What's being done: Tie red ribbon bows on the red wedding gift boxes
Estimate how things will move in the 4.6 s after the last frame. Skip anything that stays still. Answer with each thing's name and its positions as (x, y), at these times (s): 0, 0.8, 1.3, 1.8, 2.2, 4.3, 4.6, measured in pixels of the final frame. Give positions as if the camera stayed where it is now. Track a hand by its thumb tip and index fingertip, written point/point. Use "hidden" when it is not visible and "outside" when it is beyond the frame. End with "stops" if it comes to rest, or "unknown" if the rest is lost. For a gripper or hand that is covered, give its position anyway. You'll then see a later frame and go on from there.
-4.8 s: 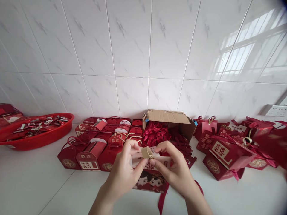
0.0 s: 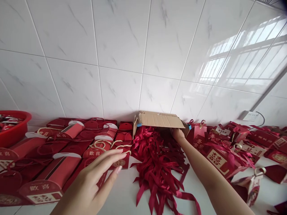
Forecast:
red gift box with open arched flaps: (53, 181) (53, 181) (52, 188) (62, 194) (96, 185) (99, 178) (99, 178)
dark red gift box with gold emblem: (87, 173) (87, 173) (88, 187) (95, 189) (128, 182) (128, 177) (128, 177)
left hand: (118, 170)/(123, 155) (71, 172)/(63, 164) (72, 185)/(66, 189) (78, 195)/(73, 199) (92, 164)/(91, 159) unknown
right hand: (171, 132)/(173, 129) (178, 176)/(177, 168) (176, 177)/(174, 171) (175, 177)/(174, 172) (175, 178)/(173, 174) stops

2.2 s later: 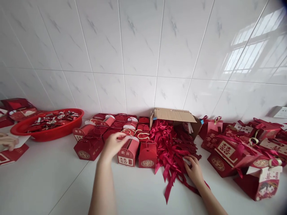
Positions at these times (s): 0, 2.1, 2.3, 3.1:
red gift box with open arched flaps: (83, 132) hidden hidden (107, 176)
right hand: (185, 161)/(184, 159) (184, 162)/(182, 160) (184, 162)/(182, 160) (176, 165)/(175, 154)

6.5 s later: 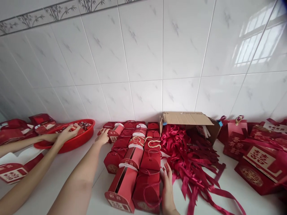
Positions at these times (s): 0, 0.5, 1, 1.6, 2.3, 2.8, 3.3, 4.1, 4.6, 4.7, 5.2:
red gift box with tan rope handles: (105, 131) hidden hidden (62, 187) (80, 186) outside outside outside outside outside outside
red gift box with open arched flaps: (116, 132) hidden hidden (85, 186) (102, 184) (105, 180) stops
right hand: (165, 172)/(167, 163) (163, 170)/(164, 163) (163, 170)/(162, 164) (164, 172)/(162, 166) (166, 173)/(163, 167) (171, 177)/(170, 167) outside outside outside outside outside/(197, 202)

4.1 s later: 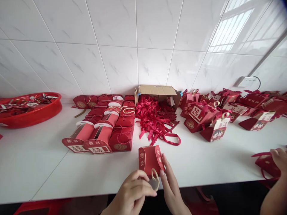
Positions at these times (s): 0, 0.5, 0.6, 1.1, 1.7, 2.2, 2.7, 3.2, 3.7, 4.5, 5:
red gift box with tan rope handles: (151, 161) (151, 172) (153, 173) (144, 162) (144, 163) (143, 161) (144, 163) (150, 159) stops
red satin ribbon: (172, 139) (172, 139) (172, 139) (172, 139) (176, 140) (183, 153) (186, 155) (175, 161) (172, 161) (169, 163) (168, 162)
left hand: (144, 191)/(157, 195) (136, 176)/(133, 161) (140, 179)/(140, 163) (133, 172)/(133, 156) (131, 172)/(131, 161) (132, 172)/(131, 162) (129, 174)/(127, 166) (148, 162)/(148, 156) (145, 161)/(151, 152) (148, 157)/(155, 152) (149, 157)/(155, 153)
right hand: (161, 171)/(162, 155) (165, 156)/(157, 156) (165, 154)/(156, 156) (158, 145)/(152, 141) (175, 137)/(174, 136) (200, 159)/(196, 155) (167, 150)/(165, 152) (180, 160)/(180, 172) (172, 160)/(173, 171) (171, 159)/(170, 169) (169, 158)/(169, 169)

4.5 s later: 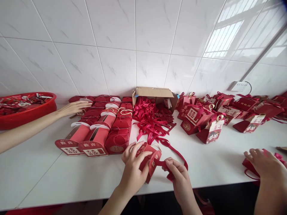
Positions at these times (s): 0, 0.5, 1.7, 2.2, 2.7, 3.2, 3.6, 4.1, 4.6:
red gift box with tan rope handles: (149, 161) (149, 162) (149, 161) (149, 161) (148, 162) (145, 163) (147, 165) stops
red satin ribbon: (166, 165) (165, 164) (163, 162) (162, 160) (160, 158) (163, 152) (179, 171) (162, 181) (158, 178)
left hand: (145, 159)/(152, 154) (146, 159)/(152, 155) (145, 162)/(154, 157) (145, 159)/(153, 158) (141, 152)/(146, 151) (140, 155)/(141, 146) (134, 157)/(133, 153) (135, 163)/(131, 157) (134, 165)/(132, 158)
right hand: (168, 161)/(167, 171) (166, 160)/(166, 171) (165, 158)/(166, 170) (163, 157)/(164, 168) (163, 157)/(163, 165) (167, 148)/(165, 147) (197, 143)/(191, 147) (146, 158)/(145, 165) (144, 155)/(142, 160)

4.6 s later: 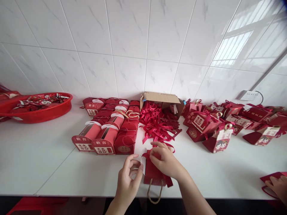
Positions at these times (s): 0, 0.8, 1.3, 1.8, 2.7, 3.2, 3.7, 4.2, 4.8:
red satin ribbon: (166, 178) (164, 176) (142, 159) (156, 156) (159, 158) (163, 160) (160, 162) (156, 163) (159, 162)
left hand: (142, 165)/(140, 158) (143, 166)/(142, 153) (116, 176)/(115, 169) (144, 153)/(146, 156) (150, 158)/(142, 166) (148, 160)/(140, 167) (146, 163)/(139, 172) (141, 161)/(136, 171) (131, 165)/(127, 161)
right hand: (152, 156)/(150, 161) (149, 156)/(147, 162) (180, 162)/(176, 161) (171, 159)/(167, 158) (173, 162)/(175, 163) (180, 158)/(179, 163) (177, 163)/(175, 167) (173, 166)/(170, 167) (173, 169)/(178, 162)

